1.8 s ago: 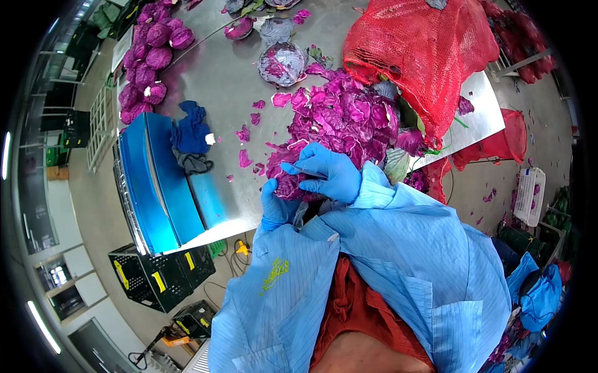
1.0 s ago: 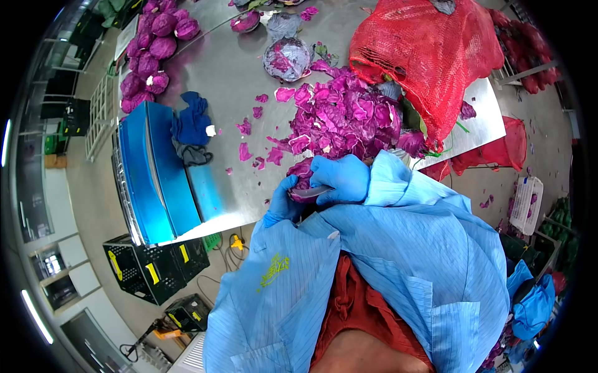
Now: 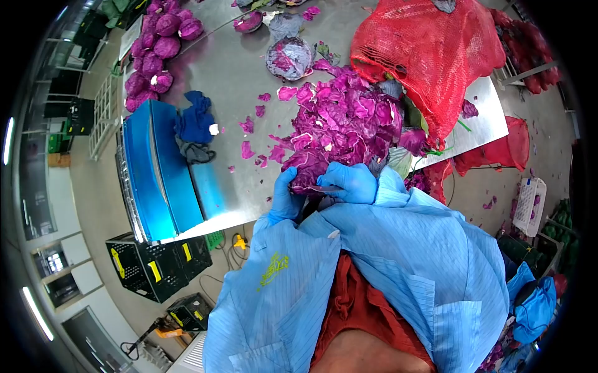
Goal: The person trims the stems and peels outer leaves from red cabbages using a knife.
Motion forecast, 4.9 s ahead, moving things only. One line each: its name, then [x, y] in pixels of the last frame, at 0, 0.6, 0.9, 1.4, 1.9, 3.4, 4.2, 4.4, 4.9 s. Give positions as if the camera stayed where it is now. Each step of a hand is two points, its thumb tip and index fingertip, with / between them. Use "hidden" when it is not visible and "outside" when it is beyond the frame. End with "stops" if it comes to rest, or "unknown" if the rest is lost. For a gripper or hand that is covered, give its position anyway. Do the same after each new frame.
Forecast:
red cabbage head: [305, 173] [301, 164] [293, 156] [296, 156] [298, 156] [288, 157] [302, 176] [300, 175] [296, 167]
curved paring knife: [326, 189] [321, 179] [320, 186] [304, 155] [310, 167] [345, 116] [337, 87] [331, 105] [319, 144]
left hand: [292, 169]/[303, 158] [280, 157]/[295, 149] [273, 151]/[289, 142] [274, 145]/[292, 140] [279, 146]/[294, 141] [260, 154]/[286, 139] [284, 159]/[300, 158] [286, 159]/[300, 158] [286, 158]/[288, 151]
right hand: [327, 193]/[321, 182] [317, 182]/[313, 170] [313, 189]/[310, 177] [300, 159]/[291, 138] [313, 164]/[300, 153] [329, 129]/[323, 125] [332, 95]/[335, 77] [310, 165]/[300, 134] [310, 157]/[313, 151]

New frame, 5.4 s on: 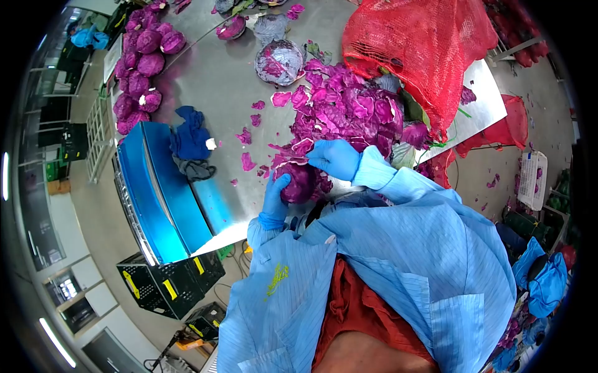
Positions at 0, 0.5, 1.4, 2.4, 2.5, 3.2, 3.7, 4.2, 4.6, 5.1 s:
red cabbage head: [295, 182] [298, 184] [310, 195] [319, 198] [319, 198] [306, 191] [298, 187] [297, 184] [289, 179] [298, 182]
curved paring knife: hidden hidden [314, 149] [327, 158] [326, 158] [326, 162] [331, 162] [332, 162] [342, 143] [321, 150]
left hand: [286, 177]/[290, 164] [282, 178]/[295, 164] [292, 199]/[310, 160] [313, 202]/[302, 173] [304, 194]/[301, 172] [296, 192]/[301, 165] [303, 194]/[282, 159] [306, 193]/[283, 160] [285, 183]/[271, 156] [302, 188]/[281, 159]
right hand: [312, 163]/[309, 156] [318, 141]/[318, 137] [307, 174]/[297, 165] [318, 177]/[307, 165] [319, 178]/[309, 170] [316, 181]/[306, 162] [313, 180]/[303, 157] [315, 179]/[307, 159] [320, 158]/[317, 140] [308, 174]/[306, 154]

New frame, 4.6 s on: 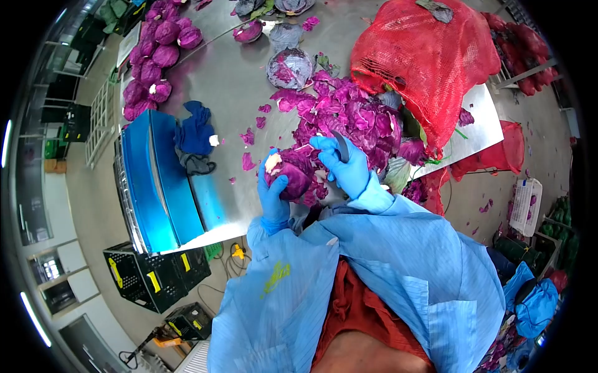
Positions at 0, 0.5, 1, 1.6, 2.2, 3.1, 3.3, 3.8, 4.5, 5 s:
red cabbage head: [289, 178] [296, 181] [296, 185] [298, 186] [299, 187] [308, 199] [309, 200] [311, 202] [316, 205] [317, 204]
curved paring knife: [342, 147] [321, 153] [328, 154] [337, 156] [339, 128] [319, 194] [319, 197] [323, 183] [328, 164] [337, 179]
left hand: [284, 180]/[274, 154] [300, 186]/[283, 158] [301, 184]/[281, 164] [292, 180]/[284, 162] [284, 176]/[292, 167] [298, 176]/[311, 176] [299, 178]/[313, 176] [321, 197]/[327, 183] [323, 204]/[329, 186] [322, 201]/[330, 189]
right hand: [320, 159]/[319, 143] [307, 175]/[306, 156] [312, 171]/[309, 156] [318, 162]/[313, 154] [320, 145]/[320, 124] [319, 195]/[314, 188] [322, 196]/[315, 191] [323, 183]/[315, 173] [323, 187]/[323, 181] [329, 197]/[321, 181]

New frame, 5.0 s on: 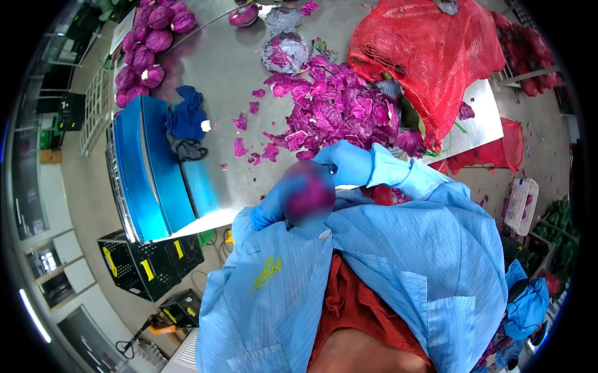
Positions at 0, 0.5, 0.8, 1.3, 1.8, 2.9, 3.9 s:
red cabbage head: [309, 193] [310, 195] [305, 194] [307, 195] [308, 195] [303, 187] [301, 182]
curved paring knife: [330, 168] [322, 145] [325, 154] [323, 157] [321, 145] [317, 166] [307, 181]
left hand: [315, 190]/[323, 178] [307, 183]/[317, 174] [297, 184]/[309, 175] [298, 185]/[309, 174] [300, 183]/[310, 172] [302, 197]/[302, 163] [313, 194]/[291, 158]
right hand: [321, 187]/[313, 170] [326, 165]/[319, 166] [320, 180]/[316, 164] [321, 180]/[325, 174] [325, 169]/[321, 169] [313, 186]/[294, 153] [330, 182]/[312, 147]

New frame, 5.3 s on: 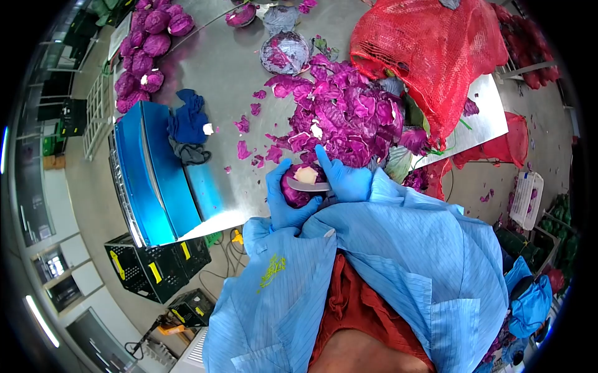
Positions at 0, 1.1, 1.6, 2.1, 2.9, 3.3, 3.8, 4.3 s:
curved paring knife: [312, 186] [324, 169] [315, 190] [320, 189] [315, 195] [319, 177] [321, 181] [311, 193]
right hand: [332, 172]/[321, 146] [338, 175]/[326, 140] [325, 190]/[317, 149] [335, 180]/[321, 147] [329, 183]/[316, 154] [331, 176]/[321, 145] [328, 178]/[322, 143] [330, 185]/[316, 153]

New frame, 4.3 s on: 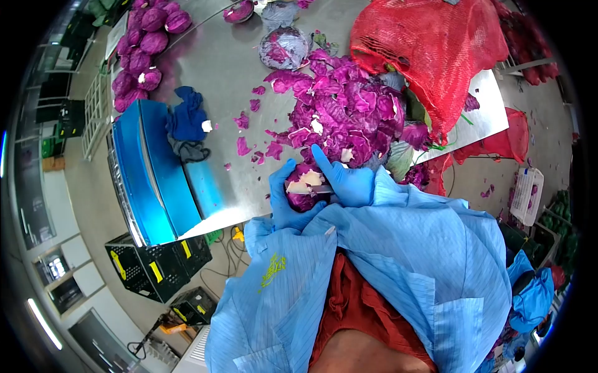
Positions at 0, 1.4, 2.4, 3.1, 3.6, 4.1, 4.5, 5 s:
red cabbage head: [306, 187] [306, 187] [310, 195] [307, 191] [310, 195] [299, 193] [301, 199] [302, 200]
curved paring knife: [313, 189] [348, 130] [306, 190] [319, 124] [316, 150] [314, 144] [322, 177] [326, 180]
left hand: [323, 201]/[290, 167] [331, 203]/[288, 166] [302, 190]/[298, 170] [295, 195]/[307, 164] [297, 196]/[313, 163] [292, 191]/[306, 163] [298, 182]/[310, 167] [299, 192]/[314, 170]
right hand: [332, 181]/[317, 148] [344, 154]/[332, 140] [311, 178]/[304, 174] [315, 157]/[304, 146] [312, 181]/[304, 176] [329, 160]/[327, 164] [336, 184]/[337, 183] [340, 187]/[338, 186]

